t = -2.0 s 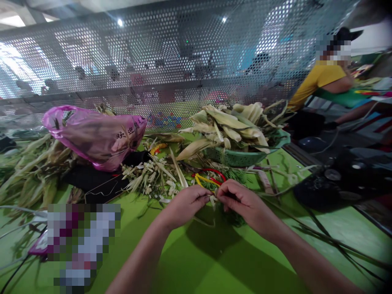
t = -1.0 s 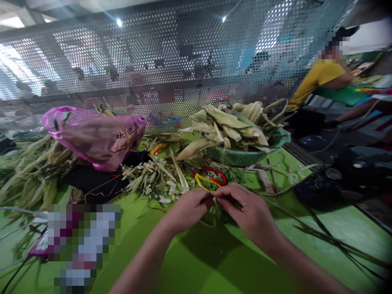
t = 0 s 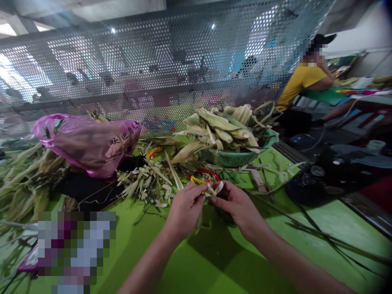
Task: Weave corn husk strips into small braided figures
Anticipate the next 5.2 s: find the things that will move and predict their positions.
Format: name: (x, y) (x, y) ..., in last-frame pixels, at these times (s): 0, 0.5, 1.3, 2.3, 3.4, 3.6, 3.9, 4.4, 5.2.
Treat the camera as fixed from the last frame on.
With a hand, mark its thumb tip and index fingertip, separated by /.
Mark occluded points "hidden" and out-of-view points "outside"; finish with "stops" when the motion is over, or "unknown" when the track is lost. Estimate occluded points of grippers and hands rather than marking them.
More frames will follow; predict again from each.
small braided corn husk figure: (211, 191) (210, 192) (215, 201) (215, 190) (215, 196) (214, 199) (216, 203) (213, 196) (210, 190)
left hand: (203, 196)/(214, 187) (202, 194)/(208, 198) (204, 202)/(212, 206) (203, 198)/(205, 204) (210, 197)/(212, 205) (210, 198)/(212, 207) (213, 203)/(216, 212) (210, 197)/(212, 200) (211, 193)/(207, 200)
right hand: (210, 196)/(211, 188) (213, 190)/(211, 189) (218, 187)/(218, 188) (212, 191)/(210, 186) (219, 185)/(218, 188) (218, 188)/(215, 186) (214, 191)/(216, 194) (217, 186)/(219, 190) (216, 187)/(220, 198)

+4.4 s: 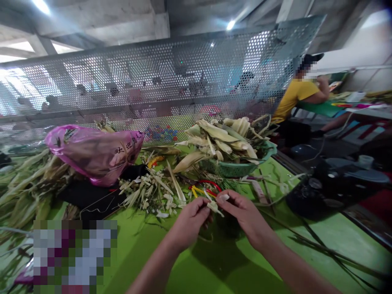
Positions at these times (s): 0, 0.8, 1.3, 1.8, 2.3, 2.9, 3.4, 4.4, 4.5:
small braided corn husk figure: (214, 207) (211, 200) (214, 205) (215, 209) (220, 219) (216, 207) (217, 211) (207, 205) (205, 203)
left hand: (211, 208)/(213, 211) (212, 203)/(207, 210) (212, 209)/(213, 212) (213, 211)/(213, 217) (216, 220)/(215, 227) (218, 212)/(218, 215) (221, 212)/(217, 219) (208, 203)/(204, 206) (206, 201)/(202, 204)
right hand: (218, 196)/(219, 201) (216, 197)/(221, 209) (217, 198)/(217, 203) (218, 198)/(218, 199) (214, 204)/(216, 208) (220, 195)/(216, 194) (217, 197)/(221, 203) (216, 201)/(221, 203) (215, 203)/(221, 202)

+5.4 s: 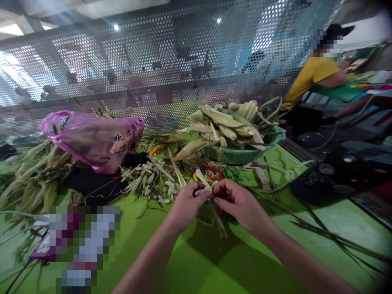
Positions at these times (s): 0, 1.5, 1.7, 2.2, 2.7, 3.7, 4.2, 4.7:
left hand: (213, 191)/(208, 193) (222, 198)/(216, 199) (215, 189)/(209, 188) (211, 190)/(209, 193) (211, 188)/(207, 194) (217, 193)/(214, 194) (209, 187)/(203, 190) (210, 188)/(206, 190)
right hand: (214, 198)/(217, 196) (221, 185)/(223, 190) (221, 184)/(220, 185) (214, 191)/(217, 189) (214, 193)/(216, 192) (216, 189)/(220, 194) (210, 194)/(215, 197) (210, 197)/(218, 202)

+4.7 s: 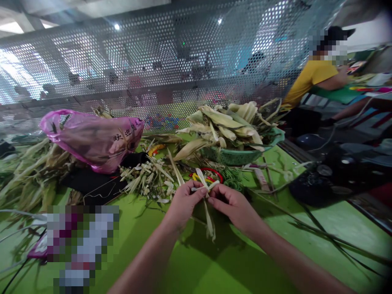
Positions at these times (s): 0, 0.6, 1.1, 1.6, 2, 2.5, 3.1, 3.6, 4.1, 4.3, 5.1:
small braided corn husk figure: (206, 190) (205, 190) (212, 196) (214, 198) (218, 203) (206, 188) (213, 190) (215, 190) (217, 191) (220, 191) (220, 193)
left hand: (208, 188)/(205, 190) (209, 188)/(205, 191) (219, 203)/(210, 198) (220, 204)/(215, 199) (226, 212)/(219, 208) (215, 193)/(209, 189) (215, 200)/(214, 195) (217, 196)/(216, 198) (219, 197)/(213, 192) (221, 199)/(214, 198) (224, 200)/(216, 200)
right hand: (208, 197)/(216, 203) (211, 192)/(212, 194) (217, 189)/(222, 194) (219, 190)/(216, 187) (216, 189)/(221, 193) (220, 190)/(219, 183) (220, 190)/(221, 192) (217, 189)/(218, 187) (222, 185)/(222, 188) (225, 181)/(226, 183) (224, 182)/(226, 185)

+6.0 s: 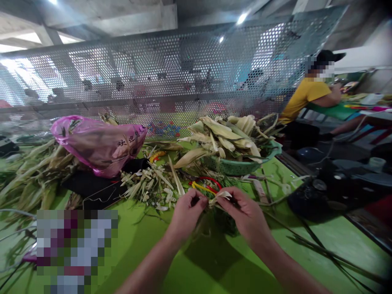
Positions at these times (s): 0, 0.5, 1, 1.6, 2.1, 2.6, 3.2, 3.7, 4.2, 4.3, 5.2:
small braided corn husk figure: (213, 203) (205, 196) (201, 199) (202, 202) (204, 201) (203, 200) (212, 201) (213, 204) (234, 240) (235, 242) (196, 228)
left hand: (208, 198)/(205, 204) (210, 199)/(207, 199) (205, 195)/(199, 196) (205, 195)/(198, 200) (205, 195)/(198, 198) (203, 196)/(200, 197) (211, 206)/(211, 209) (211, 212)/(211, 215) (227, 246)/(224, 244) (228, 253)/(224, 251) (181, 188)/(178, 198)
right hand: (218, 197)/(219, 199) (216, 199)/(214, 190) (211, 202)/(213, 208) (205, 209)/(207, 209) (205, 206)/(206, 206) (208, 205)/(208, 203) (216, 199)/(216, 200) (216, 198)/(218, 201) (209, 199)/(208, 205) (207, 202)/(208, 206) (204, 201)/(197, 201)

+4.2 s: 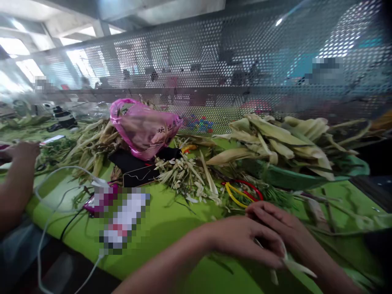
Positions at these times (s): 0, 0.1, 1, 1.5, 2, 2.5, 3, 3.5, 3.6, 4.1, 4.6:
small braided corn husk figure: (286, 261) (287, 264) (230, 231) stops
long tapered corn husk strip: (209, 178) (209, 178) (209, 178) (206, 171) (187, 154) (257, 168) (248, 168) (246, 169) (245, 168) (251, 166) (249, 167)
left hand: (283, 266)/(278, 261) (283, 273)/(279, 269) (220, 187)/(215, 195) (207, 180)/(206, 184) (195, 167)/(194, 170) (241, 202)/(239, 200) (246, 199)/(242, 203) (243, 202)/(242, 203) (242, 202)/(242, 202) (242, 201)/(242, 202) (241, 201)/(240, 204)
right hand: (256, 207)/(251, 213) (249, 208)/(248, 214) (244, 207)/(235, 204) (253, 202)/(246, 200) (250, 202)/(245, 200) (248, 202)/(251, 204) (252, 201)/(251, 203) (251, 203)/(250, 205) (249, 203)/(249, 205) (248, 202)/(247, 201) (244, 203)/(246, 201)

